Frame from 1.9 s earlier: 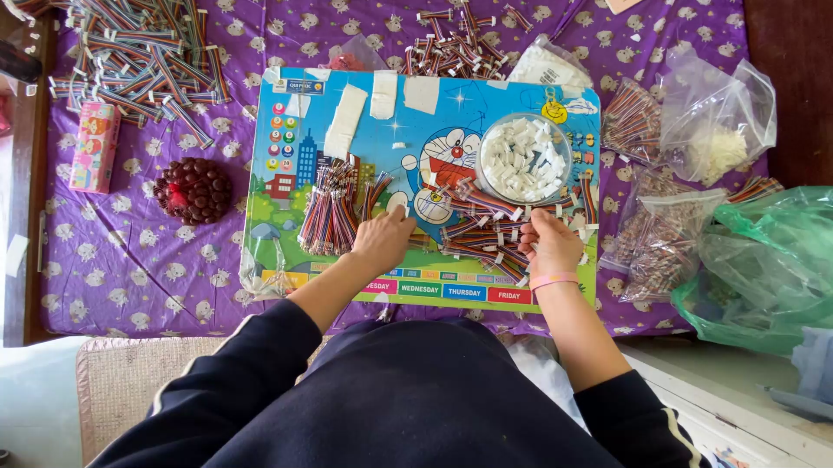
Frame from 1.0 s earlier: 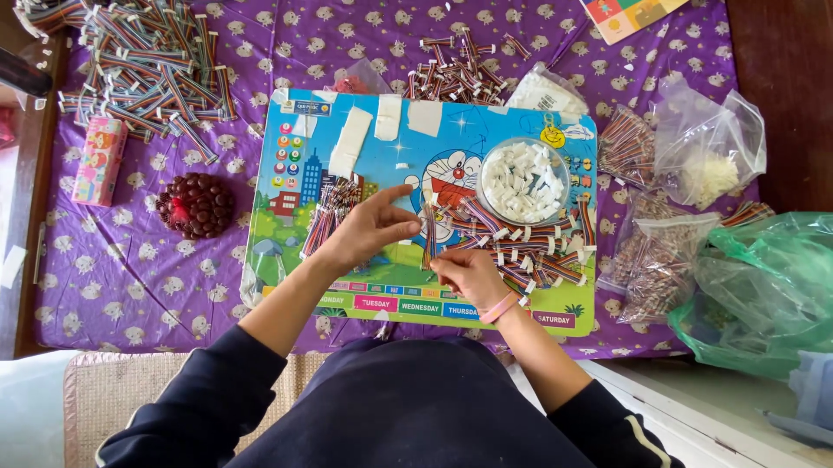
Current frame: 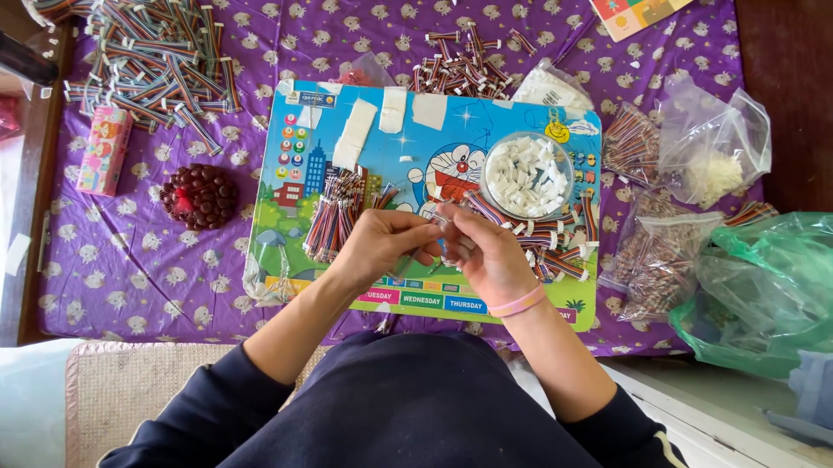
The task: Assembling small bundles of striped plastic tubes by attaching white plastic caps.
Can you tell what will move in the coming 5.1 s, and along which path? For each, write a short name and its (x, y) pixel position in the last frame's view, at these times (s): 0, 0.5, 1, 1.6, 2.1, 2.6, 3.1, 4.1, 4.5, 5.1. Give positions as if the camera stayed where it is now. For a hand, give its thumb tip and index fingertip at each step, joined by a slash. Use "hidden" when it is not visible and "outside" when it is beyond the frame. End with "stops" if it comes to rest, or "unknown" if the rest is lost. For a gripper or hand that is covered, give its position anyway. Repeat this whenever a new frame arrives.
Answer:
striped tube bundle: (435, 234) (432, 252) (436, 261) (387, 268) (391, 268) (424, 265) (412, 256) (425, 256) (427, 257) (431, 249)
left hand: (439, 231)/(442, 236) (434, 260)/(445, 262) (437, 267)/(449, 273) (428, 266)/(432, 273) (427, 265)/(434, 271) (423, 268)/(429, 278) (419, 238)/(425, 261) (421, 253)/(425, 274) (425, 253)/(425, 279) (434, 249)/(417, 265)
right hand: (450, 213)/(439, 207) (452, 253)/(440, 241) (449, 258)/(440, 244) (456, 256)/(444, 245) (451, 260)/(441, 249) (434, 270)/(434, 260) (438, 253)/(437, 245) (431, 260)/(432, 254) (437, 261)/(436, 254) (439, 255)/(437, 248)

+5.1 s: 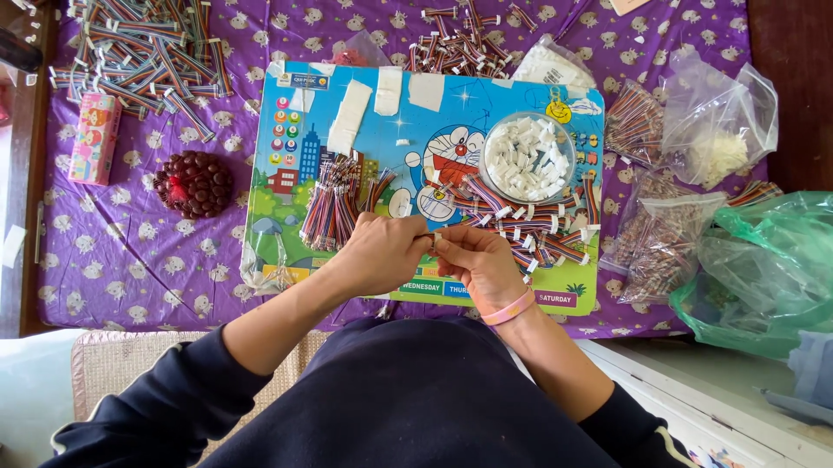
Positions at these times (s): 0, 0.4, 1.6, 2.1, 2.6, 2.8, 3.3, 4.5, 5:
striped tube bundle: (428, 238) (510, 221) hidden hidden hidden hidden hidden hidden hidden
striped tube bundle: hidden hidden (413, 203) (423, 255) (415, 263) (403, 254) (403, 265) (379, 270) (378, 270)
left hand: (431, 238)/(414, 254) (376, 215)/(360, 222) (428, 207)/(433, 221) (438, 223)/(450, 235) (445, 234)/(446, 247) (436, 223)/(439, 231) (432, 261)/(440, 267) (423, 263)/(429, 270) (422, 268)/(430, 271)
right hand: (437, 243)/(435, 236) (536, 217)/(538, 216) (414, 243)/(416, 247) (444, 206)/(442, 228) (440, 207)/(438, 214) (447, 206)/(431, 190) (451, 221)/(442, 221) (448, 252)/(437, 243) (447, 258)/(436, 247)

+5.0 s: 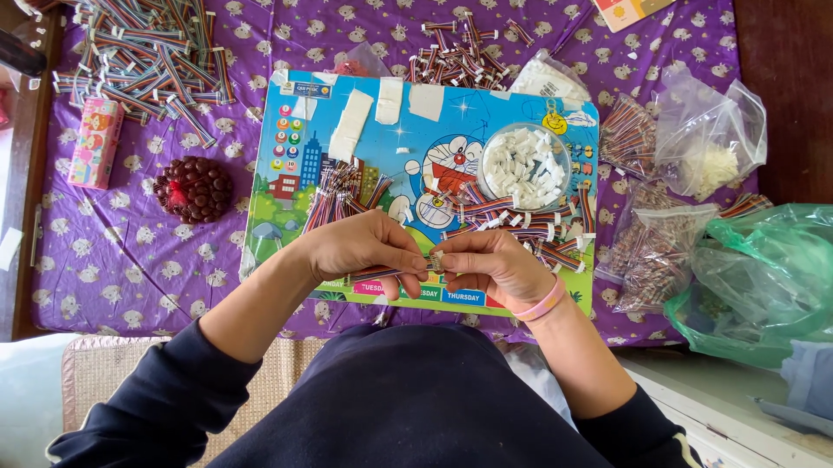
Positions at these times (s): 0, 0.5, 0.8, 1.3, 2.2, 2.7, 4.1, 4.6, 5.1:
striped tube bundle: (380, 273) (380, 279) (420, 266) (418, 253) (456, 244) hidden hidden hidden hidden
striped tube bundle: hidden hidden hidden hidden hidden hidden (392, 191) (410, 191) (409, 202)
handful of white plastic caps: hidden hidden hidden hidden hidden hidden (484, 199) (478, 211) (471, 226)
left hand: (423, 270)/(431, 274) (423, 278)/(427, 280) (423, 268)/(427, 279) (415, 253)/(422, 276) (409, 237)/(412, 239) (333, 223)/(328, 224) (389, 189)/(395, 179) (417, 216)/(424, 210) (428, 223)/(435, 230)
right hand: (447, 262)/(437, 251) (444, 268)/(435, 257) (437, 263)/(434, 253) (435, 254)/(434, 244) (481, 233)/(483, 227) (489, 182)/(496, 154) (482, 170)/(463, 174) (420, 227)/(415, 228) (411, 245)/(411, 245)

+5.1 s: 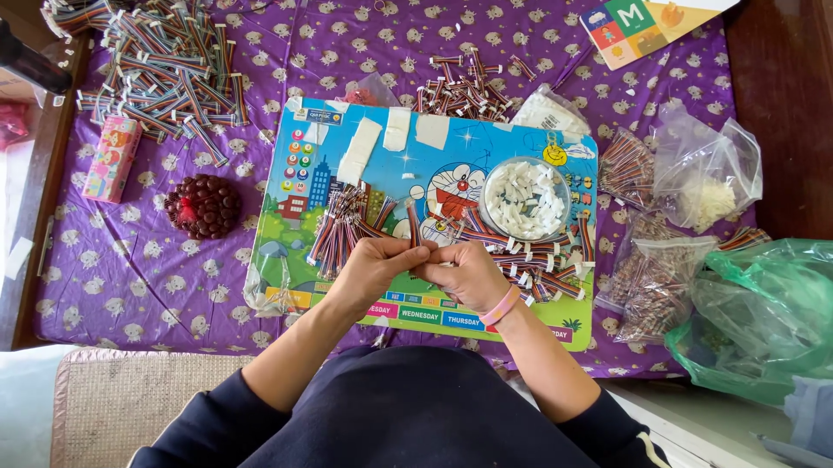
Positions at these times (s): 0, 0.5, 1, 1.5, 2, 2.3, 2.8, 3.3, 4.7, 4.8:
striped tube bundle: (414, 227) (420, 281) (406, 265) (409, 291) (406, 291) (399, 293) (390, 291) (389, 293) (474, 264) (487, 261)
handful of white plastic caps: (473, 253) (464, 271) (458, 260) (468, 270) hidden hidden hidden hidden hidden hidden
left hand: (432, 249)/(439, 255) (435, 264)/(443, 270) (429, 244)/(434, 249) (441, 279)/(447, 285) (438, 288)/(448, 292) (439, 292)/(446, 296) (430, 294)/(437, 298) (429, 293)/(432, 298) (374, 221)/(376, 230) (341, 240)/(340, 249)
right hand: (415, 269)/(415, 269) (431, 239)/(422, 244) (450, 221)/(429, 226) (450, 272)/(447, 253) (448, 285)/(439, 278) (449, 287)/(439, 276) (457, 287)/(444, 274) (448, 286)/(444, 277) (492, 254)/(492, 249) (520, 254)/(521, 251)

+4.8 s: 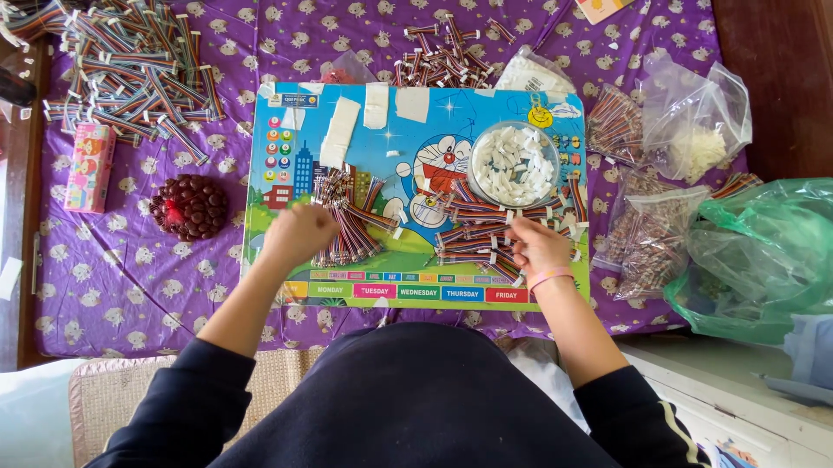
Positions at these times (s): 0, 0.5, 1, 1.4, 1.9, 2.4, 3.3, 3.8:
striped tube bundle: hidden hidden (416, 207) (405, 215) (417, 263) (389, 255) (377, 273) (382, 270)
handful of white plastic caps: hidden hidden hidden hidden hidden (456, 243) (474, 268) (476, 270)
left hand: (331, 224)/(332, 233) (362, 205)/(371, 209) (384, 207)/(382, 201) (412, 197)/(423, 210) (437, 238)/(441, 253) (421, 225)/(425, 232) (421, 268)/(425, 272) (421, 267)/(425, 273)
right hand: (514, 221)/(515, 218) (447, 218)/(447, 226) (421, 229)/(420, 232) (408, 245)/(410, 248) (426, 206)/(424, 222) (450, 215)/(425, 213) (446, 254)/(435, 243) (447, 256)/(436, 244)

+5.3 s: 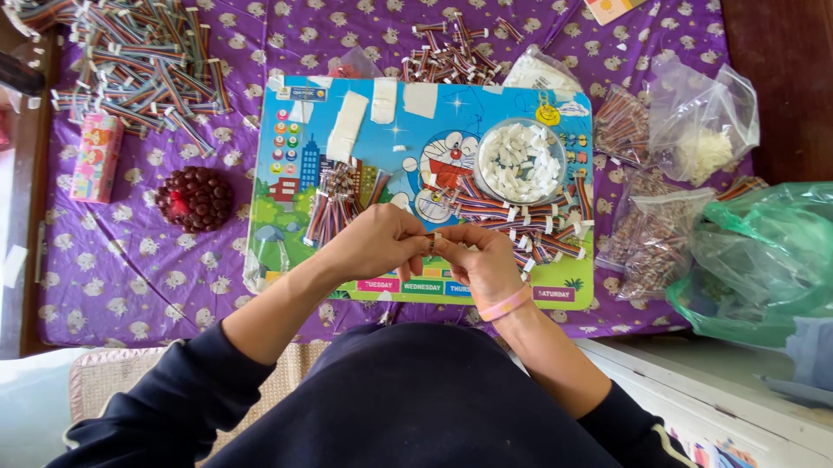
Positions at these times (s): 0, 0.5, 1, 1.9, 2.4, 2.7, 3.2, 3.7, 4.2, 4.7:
striped tube bundle: (427, 239) (493, 230) hidden hidden hidden hidden hidden hidden hidden hidden
striped tube bundle: hidden hidden (404, 240) (410, 213) (417, 250) (419, 269) (405, 252) (394, 254) (396, 270) (387, 265)
handful of white plastic caps: hidden hidden (443, 264) hidden hidden hidden hidden (459, 248) (467, 268) (474, 264)
left hand: (424, 243)/(429, 263) (378, 255)/(390, 246) (396, 235)/(402, 237) (419, 202)/(425, 216) (432, 224)/(447, 233) (441, 246)/(449, 261) (436, 226)/(440, 237) (423, 227)/(431, 237) (432, 256)/(442, 263) (425, 259)/(431, 267)
right hand: (433, 243)/(434, 237) (522, 210)/(523, 209) (413, 237)/(407, 245) (417, 247)/(423, 258) (443, 209)/(429, 219) (431, 214)/(432, 225) (437, 204)/(435, 209) (455, 234)/(435, 222) (443, 255)/(433, 243) (453, 250)/(444, 240)

